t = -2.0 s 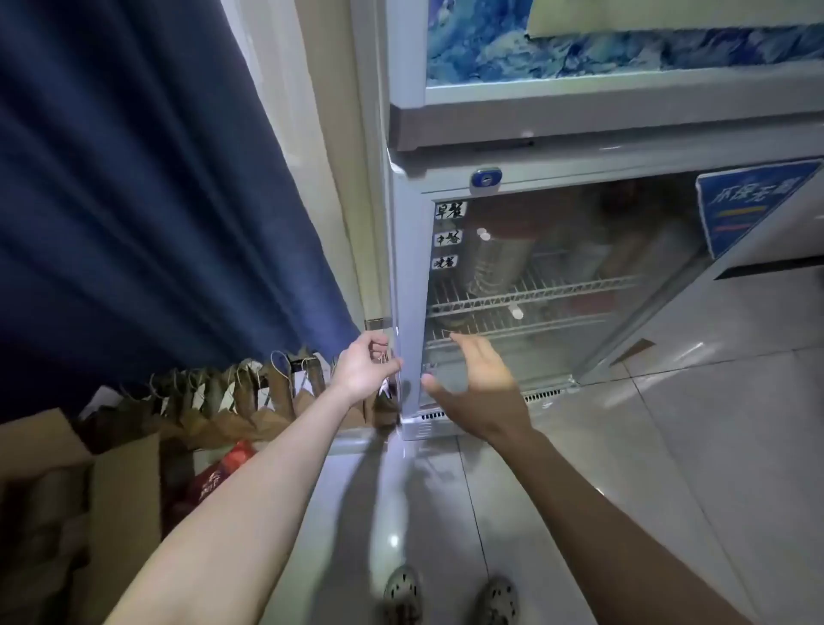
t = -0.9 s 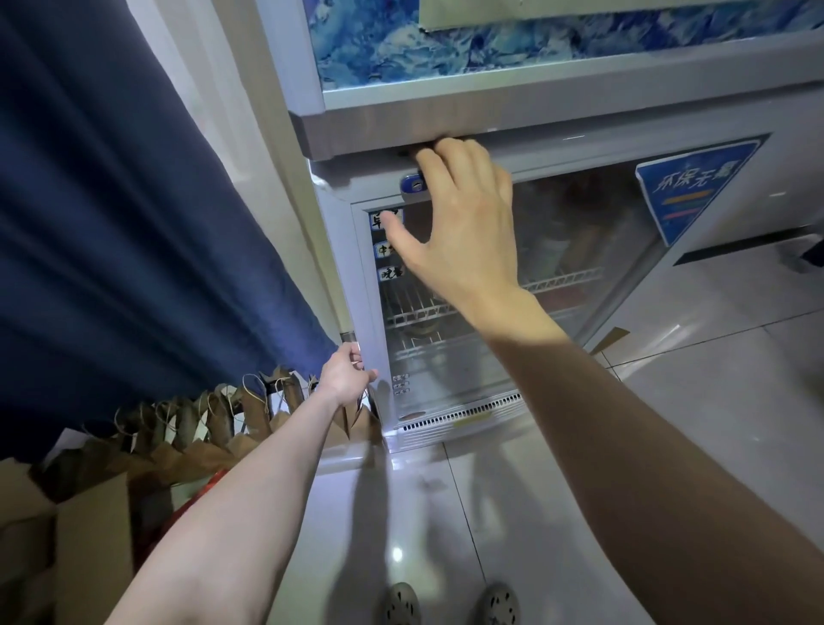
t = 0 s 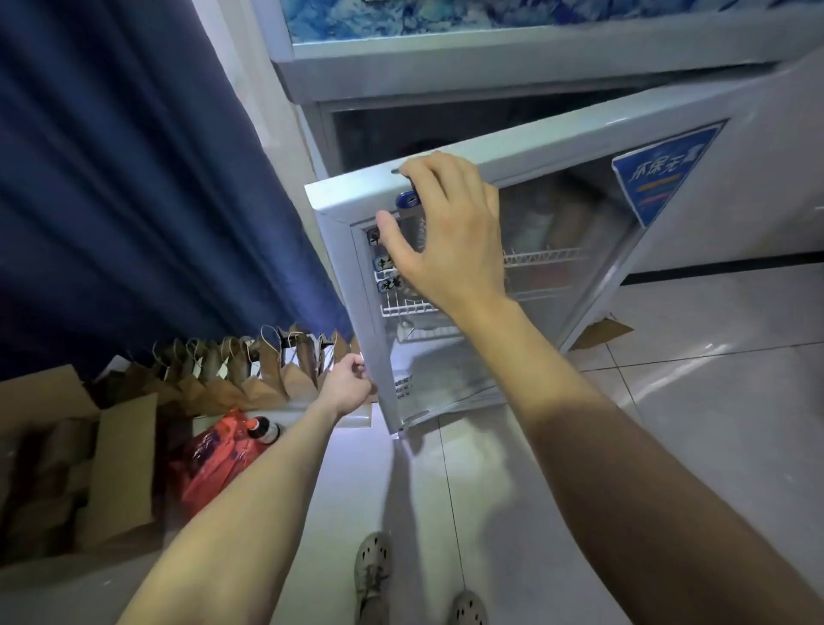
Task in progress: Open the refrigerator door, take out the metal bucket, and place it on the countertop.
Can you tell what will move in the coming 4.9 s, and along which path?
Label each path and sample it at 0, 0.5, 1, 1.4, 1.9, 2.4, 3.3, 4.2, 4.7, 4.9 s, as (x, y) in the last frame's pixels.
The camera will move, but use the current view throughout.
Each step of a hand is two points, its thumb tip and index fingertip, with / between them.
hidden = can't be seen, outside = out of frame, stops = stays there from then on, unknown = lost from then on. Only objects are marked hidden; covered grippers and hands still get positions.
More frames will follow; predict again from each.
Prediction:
glass refrigerator door: (528, 264) (621, 344) (708, 448) (747, 522) outside outside (706, 315) stops
metal bucket: (445, 222) (445, 222) (445, 222) (445, 222) (445, 222) (445, 222) (445, 222) (445, 229) (442, 239) (440, 239)
left hand: (365, 388)/(368, 376) (418, 393)/(394, 342) (456, 488)/(479, 429) (521, 518)/(521, 455) (609, 531)/(610, 473) (673, 528)/(674, 474) (417, 294)/(417, 262) (420, 176)/(399, 177) (413, 171)/(410, 187) (411, 176)/(401, 183)
right hand: (389, 212)/(407, 180) (424, 293)/(463, 237) (478, 403)/(517, 339) (644, 503)/(700, 414) outside outside (512, 285)/(526, 240) (486, 177)/(507, 195) (475, 168)/(500, 168) (475, 172)/(499, 175)

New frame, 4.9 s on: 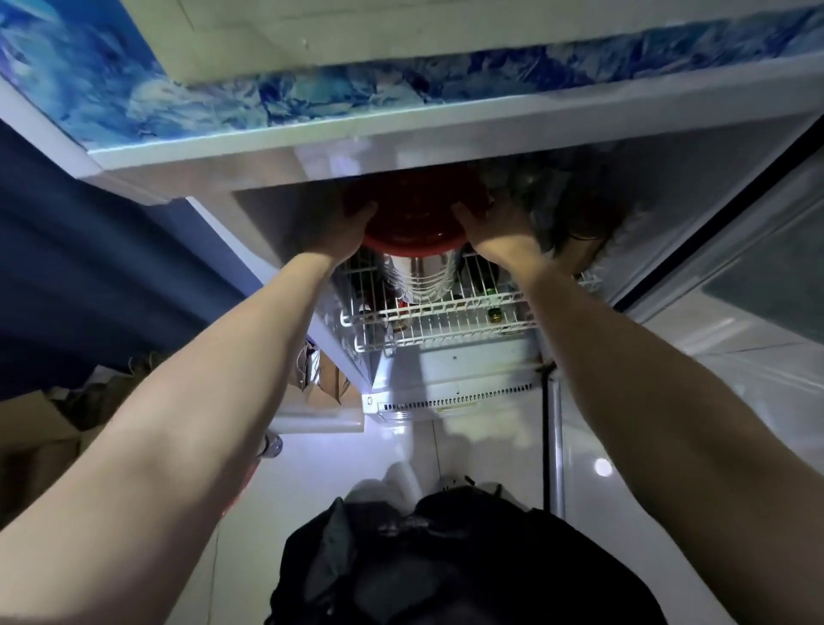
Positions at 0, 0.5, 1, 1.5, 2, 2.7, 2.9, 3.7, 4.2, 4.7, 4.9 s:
metal bucket: (418, 272) (419, 268) (416, 267) (414, 287) (405, 374) outside outside outside outside outside outside
red bucket lid: (415, 209) (414, 195) (411, 197) (408, 210) (407, 294) outside outside outside hidden hidden hidden
left hand: (376, 206)/(368, 208) (380, 200)/(369, 209) (379, 198)/(366, 207) (372, 217)/(319, 191) (355, 304)/(316, 253) outside outside outside unknown
right hand: (456, 202)/(489, 196) (447, 197)/(470, 193) (445, 195)/(462, 195) (451, 221)/(479, 212) (450, 320)/(496, 262) outside outside unknown

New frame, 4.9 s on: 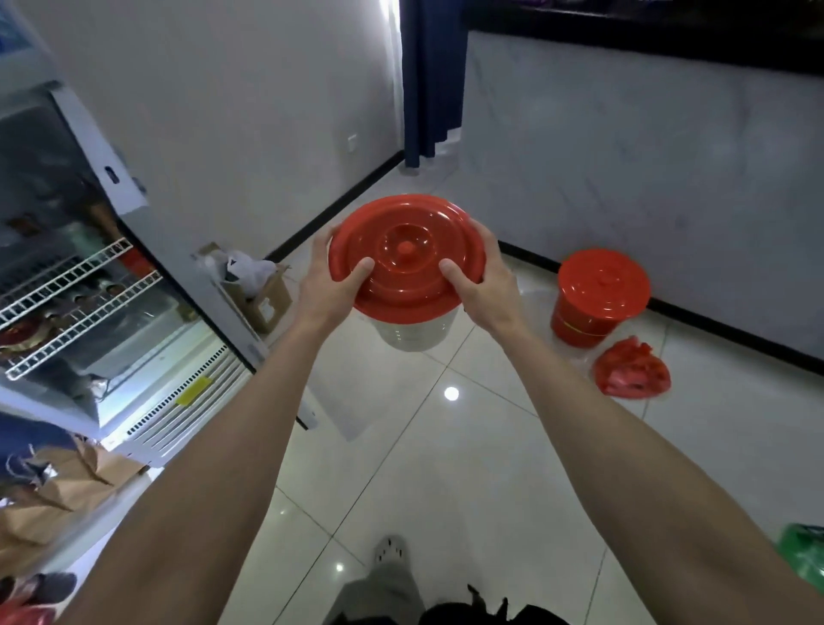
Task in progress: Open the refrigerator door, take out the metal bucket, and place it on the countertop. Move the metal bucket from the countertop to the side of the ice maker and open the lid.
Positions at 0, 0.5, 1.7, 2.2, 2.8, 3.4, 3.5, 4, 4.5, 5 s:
metal bucket: (412, 332) (466, 211) (572, 41) outside outside outside outside outside outside hidden
red bucket lid: (406, 254) (471, 151) outside outside outside outside outside outside outside hidden
left hand: (374, 253)/(343, 225) (448, 150)/(427, 130) outside outside outside outside outside outside outside (404, 23)/(382, 12)
right hand: (442, 256)/(469, 217) (498, 151)/(523, 126) outside outside outside outside outside outside outside (447, 3)/outside

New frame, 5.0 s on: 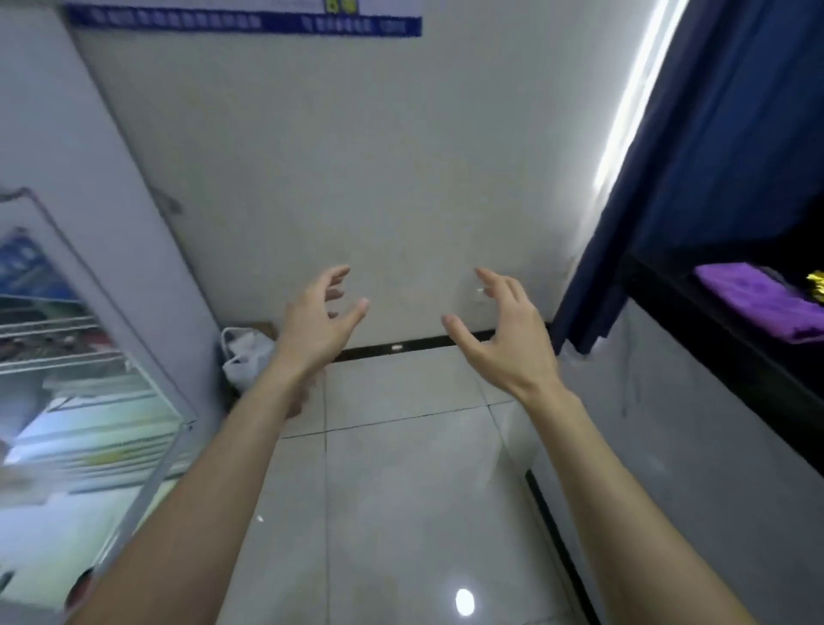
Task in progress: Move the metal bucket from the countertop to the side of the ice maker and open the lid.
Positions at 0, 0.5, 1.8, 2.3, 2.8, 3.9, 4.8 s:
glass refrigerator door: (71, 412) (71, 412) outside outside outside outside outside
left hand: (363, 299)/(348, 266) outside outside outside outside outside outside
right hand: (446, 310)/(479, 266) (10, 436)/(75, 353) outside outside outside outside outside

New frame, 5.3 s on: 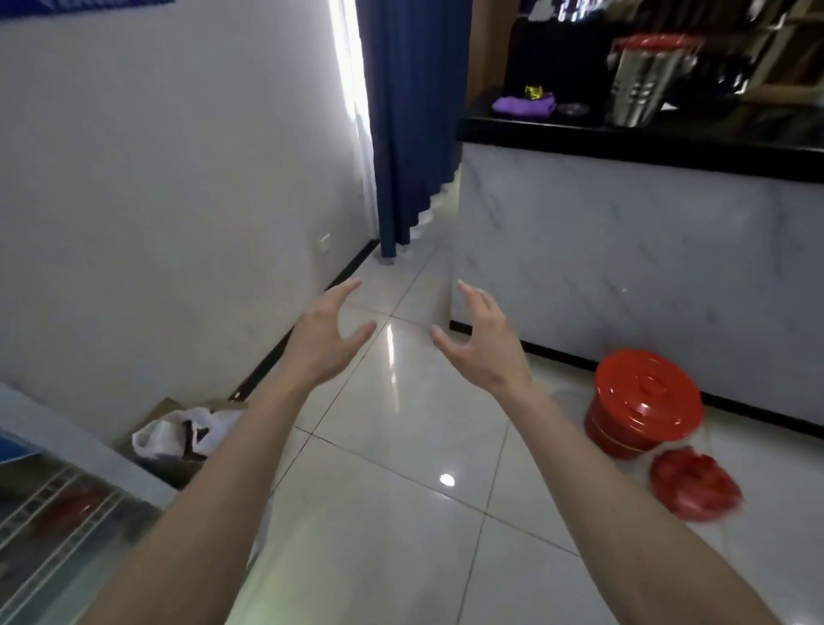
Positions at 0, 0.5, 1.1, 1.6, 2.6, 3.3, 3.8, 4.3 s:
metal bucket: (644, 86) (644, 86) (644, 86) (644, 86) (644, 86) (635, 87) (635, 86) (626, 76)
red bucket lid: (657, 42) (657, 42) (657, 42) (657, 42) (648, 53) (649, 56) (650, 54) (639, 43)
left hand: (374, 320)/(357, 279) (489, 241)/(483, 209) (585, 153)/(574, 140) (621, 81)/(608, 70) (631, 38)/(624, 32) (635, 43)/(627, 36) (633, 41)/(628, 34) (621, 31)/(616, 21)
right hand: (434, 326)/(465, 282) (535, 249)/(566, 227) (630, 160)/(656, 151) (671, 76)/(694, 65) (677, 41)/(693, 38) (672, 50)/(700, 44) (676, 46)/(682, 59) (666, 34)/(689, 32)

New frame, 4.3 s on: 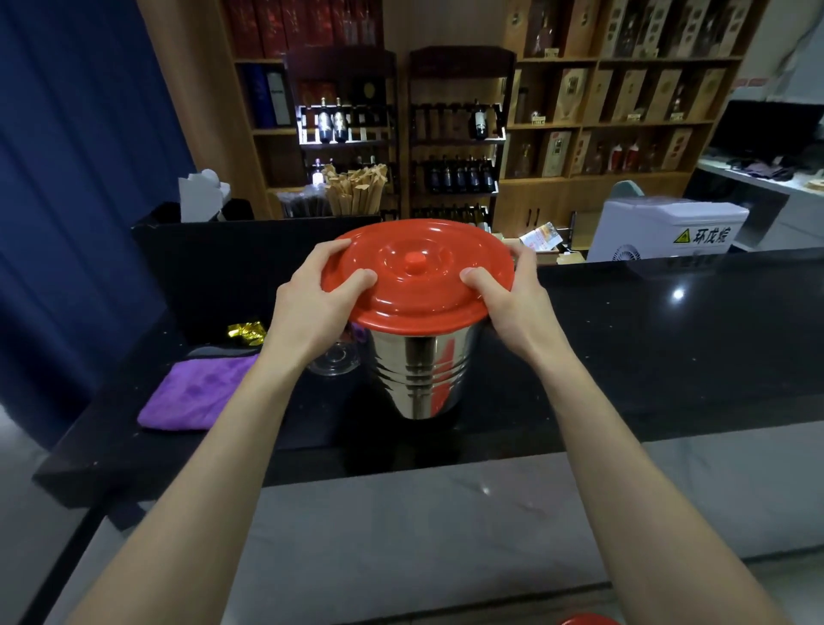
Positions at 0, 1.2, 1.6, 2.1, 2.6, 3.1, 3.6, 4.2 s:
metal bucket: (418, 369) outside outside outside outside outside (79, 297) (170, 244)
red bucket lid: (416, 271) outside outside outside outside outside (103, 257) (189, 217)
left hand: (370, 265)/(353, 233) outside outside outside outside outside (74, 253)/(79, 238) (168, 210)/(178, 203)
right hand: (465, 268)/(495, 241) outside outside outside outside outside/(27, 280) (103, 251)/(133, 237) (189, 212)/(210, 204)

